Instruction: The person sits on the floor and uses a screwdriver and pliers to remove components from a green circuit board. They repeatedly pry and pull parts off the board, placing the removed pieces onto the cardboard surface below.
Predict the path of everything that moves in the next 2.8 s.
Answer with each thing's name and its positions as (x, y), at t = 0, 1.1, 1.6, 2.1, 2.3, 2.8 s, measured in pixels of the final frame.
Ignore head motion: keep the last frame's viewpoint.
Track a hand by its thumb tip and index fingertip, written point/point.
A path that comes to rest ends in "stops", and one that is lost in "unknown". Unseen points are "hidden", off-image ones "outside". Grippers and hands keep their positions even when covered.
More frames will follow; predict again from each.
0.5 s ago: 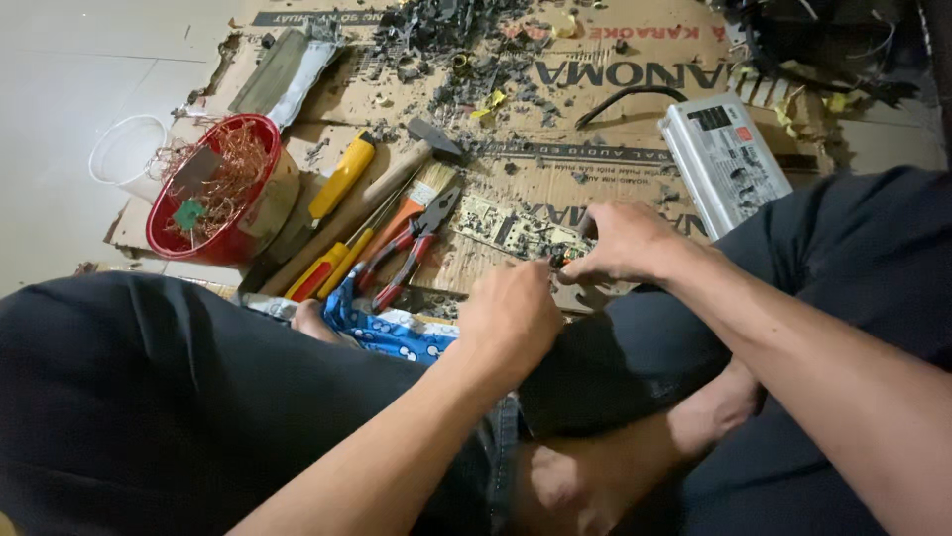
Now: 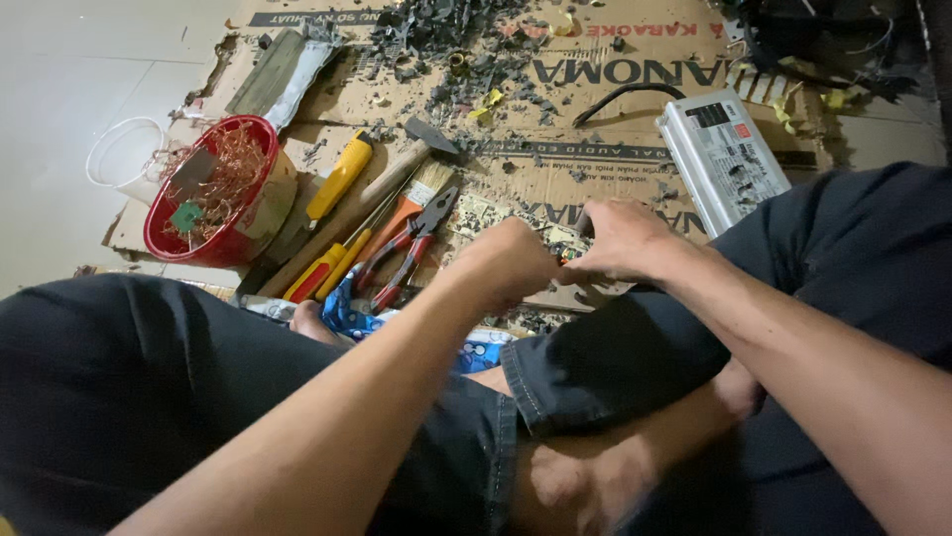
circuit board: (533, 232) (519, 232) (520, 234) (538, 214) (536, 217) (530, 214)
red and black pliers: (412, 244) (412, 244) (412, 244) (419, 235) (409, 239) (464, 260)
left hand: (553, 277)/(542, 285) (596, 285)/(585, 292) (485, 293)/(472, 318) (425, 281)/(386, 243) (411, 274)/(386, 250) (445, 307)/(450, 249)
right hand: (557, 282)/(581, 239) (586, 247)/(590, 245) (539, 266)/(582, 234) (549, 248)/(594, 224) (553, 257)/(572, 252) (566, 234)/(588, 233)

